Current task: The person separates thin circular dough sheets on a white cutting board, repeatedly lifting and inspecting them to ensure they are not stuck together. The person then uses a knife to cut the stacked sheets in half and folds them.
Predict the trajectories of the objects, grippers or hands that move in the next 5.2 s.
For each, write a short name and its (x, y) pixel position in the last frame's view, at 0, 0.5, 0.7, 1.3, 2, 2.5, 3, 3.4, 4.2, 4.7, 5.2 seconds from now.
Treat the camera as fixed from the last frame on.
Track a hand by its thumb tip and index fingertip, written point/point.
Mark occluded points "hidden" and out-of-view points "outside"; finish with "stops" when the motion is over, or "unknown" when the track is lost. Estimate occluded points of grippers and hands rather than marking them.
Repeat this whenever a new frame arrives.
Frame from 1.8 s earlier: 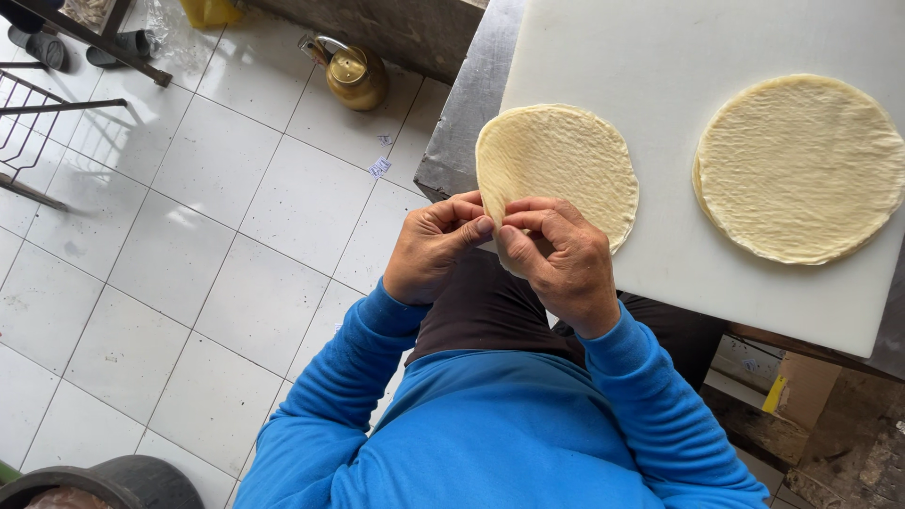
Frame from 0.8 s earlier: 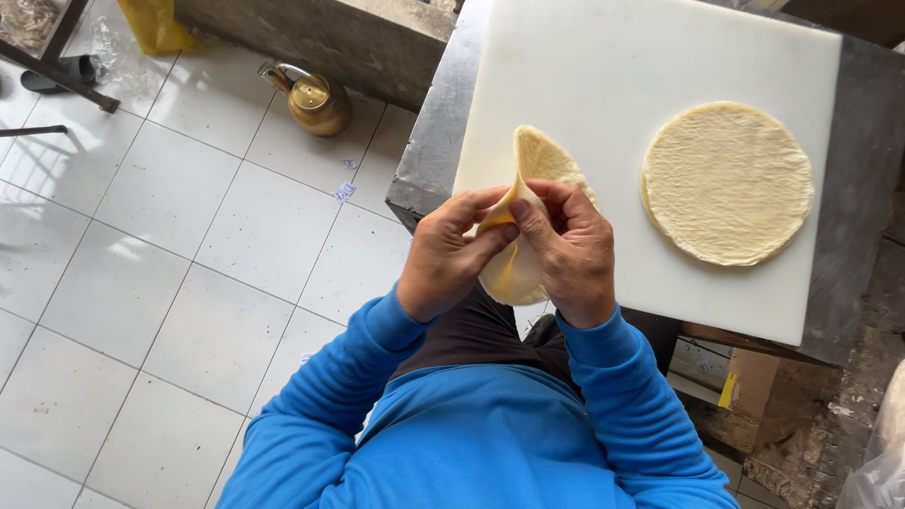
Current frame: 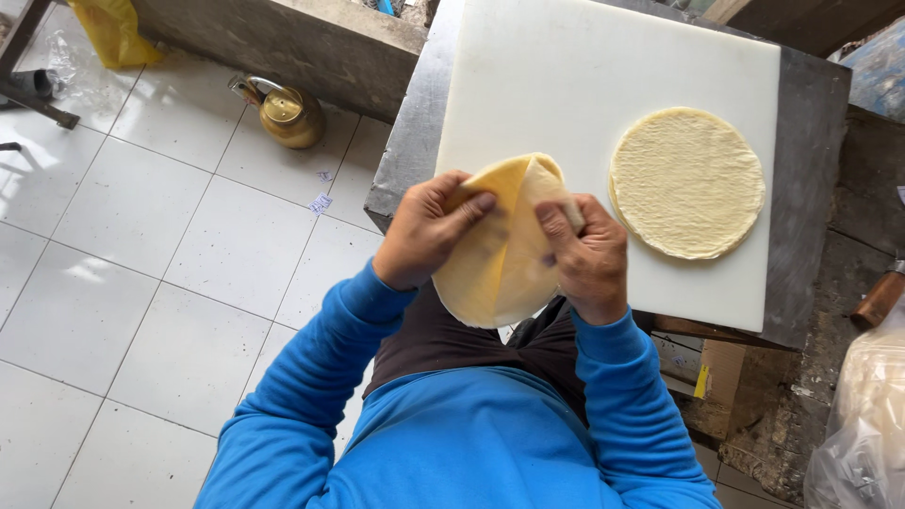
stack of round dough sheets: (488, 233) (492, 191) (498, 178) (478, 151) (478, 151) (478, 151) (478, 151) (478, 151) (478, 151) (478, 151) (480, 172)
thin round dough sheet: (526, 247) (635, 242) (691, 251) (769, 275) (803, 58) (704, 156) (706, 158) (703, 159) (694, 175) stops
left hand: (491, 202)/(496, 194) (462, 136)/(456, 132) (453, 129)/(446, 125) (710, 221)/(728, 198) (732, 77)/(739, 64) (640, 196)/(643, 188) (633, 198)/(639, 190) (628, 205)/(634, 198) (566, 194)/(565, 146) (399, 225)/(405, 216) (401, 216)/(404, 196)
right hand: (544, 207)/(544, 213) (718, 243)/(709, 249) (776, 243)/(772, 254) (811, 236)/(783, 232) (841, 124)/(834, 112) (713, 225)/(717, 210) (703, 237)/(708, 215) (701, 242)/(708, 220) (668, 217)/(698, 176) (450, 257)/(459, 218) (459, 241)/(461, 234)

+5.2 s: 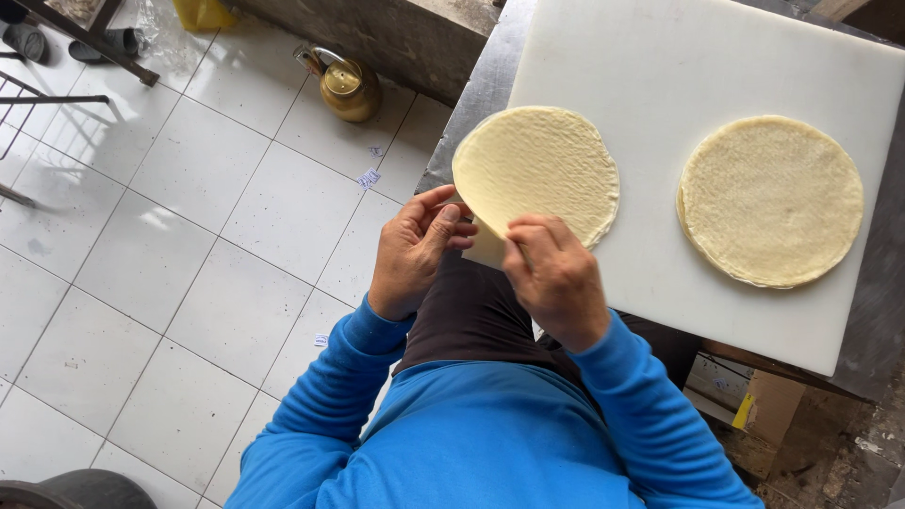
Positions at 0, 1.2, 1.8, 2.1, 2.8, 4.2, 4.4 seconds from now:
stack of round dough sheets: (537, 173) (557, 190) (554, 188) (554, 187) (561, 184) (532, 245) (544, 238)
thin round dough sheet: hidden hidden hidden hidden (539, 230) (582, 257) (577, 253)
left hand: (450, 210)/(454, 190) (523, 267)/(489, 191) (520, 263)/(482, 189) (518, 262)/(481, 187) (508, 236)/(461, 158) (503, 203)/(516, 202) (532, 211)/(528, 199)
right hand: (509, 243)/(512, 236) (544, 267)/(541, 270) (537, 266)/(537, 268) (529, 264)/(532, 253) (557, 223)/(568, 223) (609, 203)/(612, 202) (582, 216)/(590, 209)

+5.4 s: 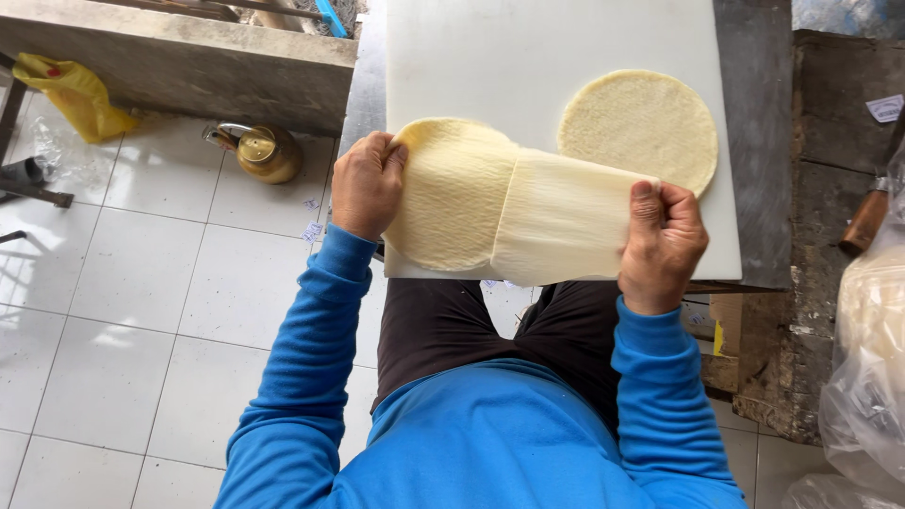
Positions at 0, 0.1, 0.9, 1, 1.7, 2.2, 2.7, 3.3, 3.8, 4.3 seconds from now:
stack of round dough sheets: (450, 195) (452, 194) (427, 163) stops
thin round dough sheet: (573, 216) (585, 221) (738, 297) (671, 302) (643, 215) (672, 65) (636, 129) (632, 132) (638, 140) (638, 140)
left hand: (402, 143)/(400, 145) (404, 142)/(399, 143) (584, 229)/(608, 120) (650, 263)/(677, 227) (646, 161)/(650, 148) (642, 108)/(647, 96) (602, 176)/(609, 165) (591, 191)/(599, 179) (585, 199)/(595, 181) (584, 231)/(610, 188)
right hand: (642, 188)/(636, 196) (665, 184)/(662, 191) (690, 232)/(678, 218) (677, 266)/(664, 244) (741, 196)/(716, 204) (717, 120)/(713, 111) (672, 185)/(674, 169) (670, 195)/(671, 177) (657, 212)/(669, 176) (668, 209)/(695, 169)

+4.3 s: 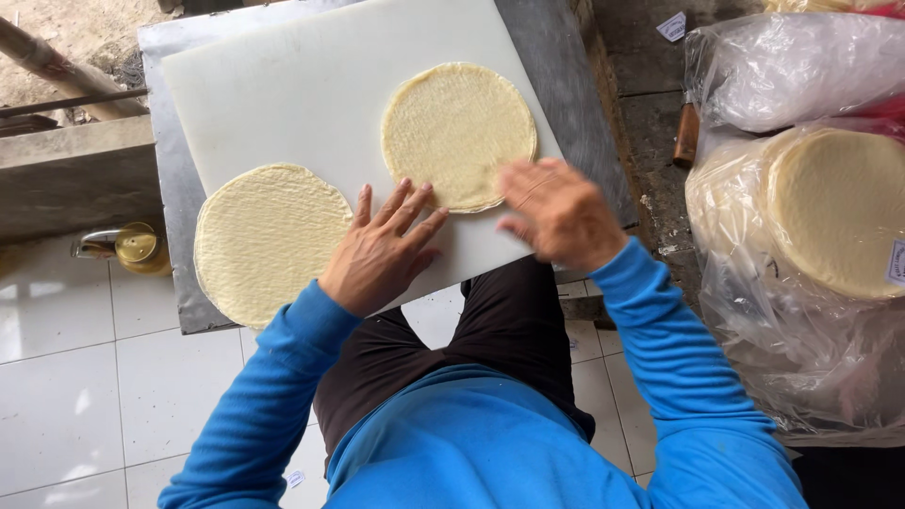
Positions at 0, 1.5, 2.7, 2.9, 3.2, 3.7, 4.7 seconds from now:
stack of round dough sheets: (271, 240) (276, 268) (278, 288) (270, 294) (257, 300) (264, 321) (263, 334)
left hand: (436, 257)/(443, 209) (249, 285)/(266, 272) (268, 300)/(283, 292) (263, 302)/(276, 298) (249, 305)/(266, 299) (255, 306)/(276, 301) (254, 311)/(252, 298)
right hand: (498, 215)/(507, 171) (271, 273)/(269, 240) (282, 293)/(286, 287) (269, 299)/(270, 292) (255, 315)/(260, 301) (271, 302)/(270, 293) (268, 305)/(269, 265)

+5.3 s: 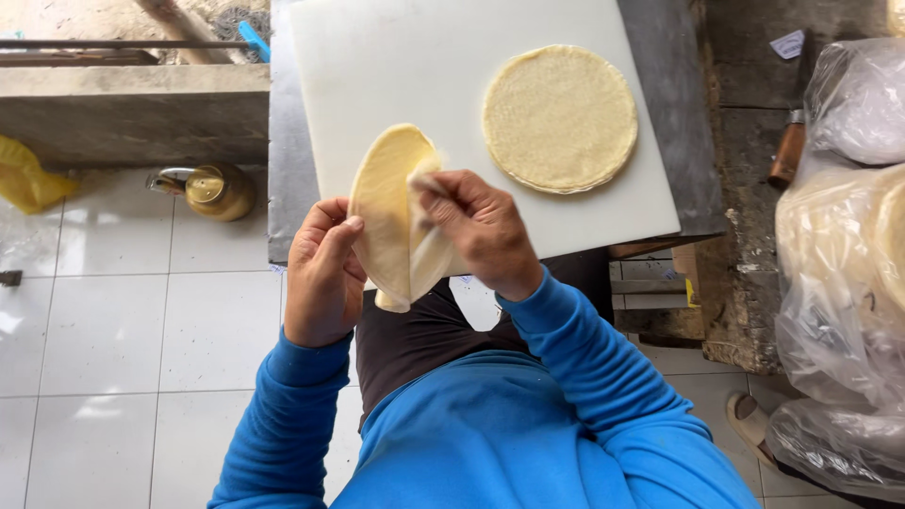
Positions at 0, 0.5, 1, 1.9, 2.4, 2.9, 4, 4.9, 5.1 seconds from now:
stack of round dough sheets: (387, 212) (382, 210) (398, 207) (360, 189) (365, 184) (365, 184) (365, 184) (365, 184) (371, 187)
thin round dough sheet: (428, 233) (442, 221) (432, 211) (475, 188) (599, 194) (501, 234) (564, 103) (554, 124) (554, 124)
left hand: (351, 216)/(362, 200) (358, 198)/(370, 182) (373, 208)/(385, 178) (292, 175)/(302, 169) (332, 169)/(322, 157) (473, 192)/(516, 172) (507, 117)/(486, 75) (402, 125)/(374, 90) (335, 144)/(307, 122)
right hand: (428, 202)/(415, 184) (472, 182)/(456, 165) (464, 162)/(405, 183) (541, 154)/(539, 172) (661, 139)/(654, 157) (563, 195)/(564, 139) (606, 96)/(634, 43) (588, 126)/(604, 85) (483, 195)/(487, 166)

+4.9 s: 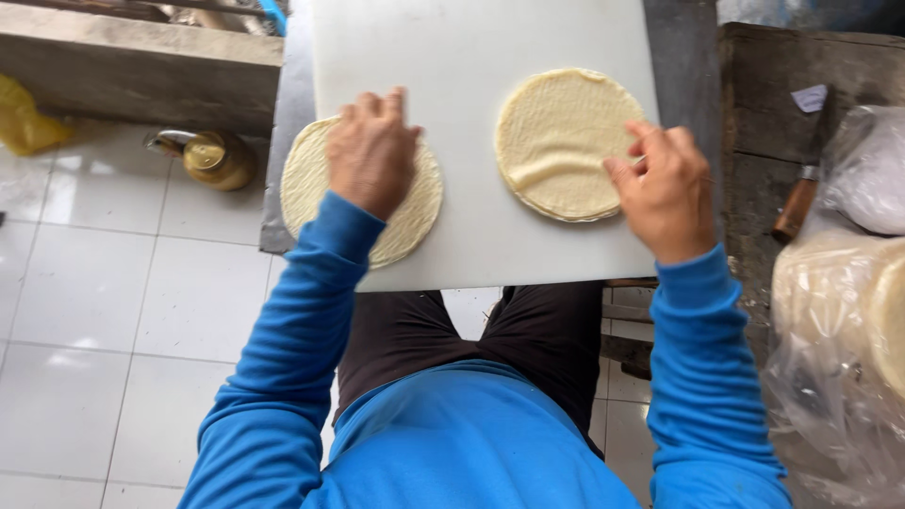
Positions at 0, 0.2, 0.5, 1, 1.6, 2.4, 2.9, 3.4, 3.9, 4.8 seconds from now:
stack of round dough sheets: (371, 201) (376, 194) (368, 194) (362, 207) (362, 235) (368, 247) (380, 246) (389, 241) (390, 250) (382, 249)
left hand: (416, 134)/(393, 94) (345, 142)/(320, 116) (339, 148)/(320, 128) (361, 196)/(367, 183) (360, 237)/(371, 223) (360, 245)/(385, 243) (377, 249)/(397, 247) (393, 258)/(400, 253) (385, 246)/(378, 251) (376, 224)/(386, 202)
right hand: (607, 164)/(630, 124) (489, 220)/(497, 190) (427, 218)/(442, 184) (379, 222)/(385, 195) (385, 243)/(387, 226) (374, 270)/(384, 256) (393, 276)/(405, 250) (411, 248)/(415, 243) (432, 236)/(443, 232) (378, 225)/(382, 217)

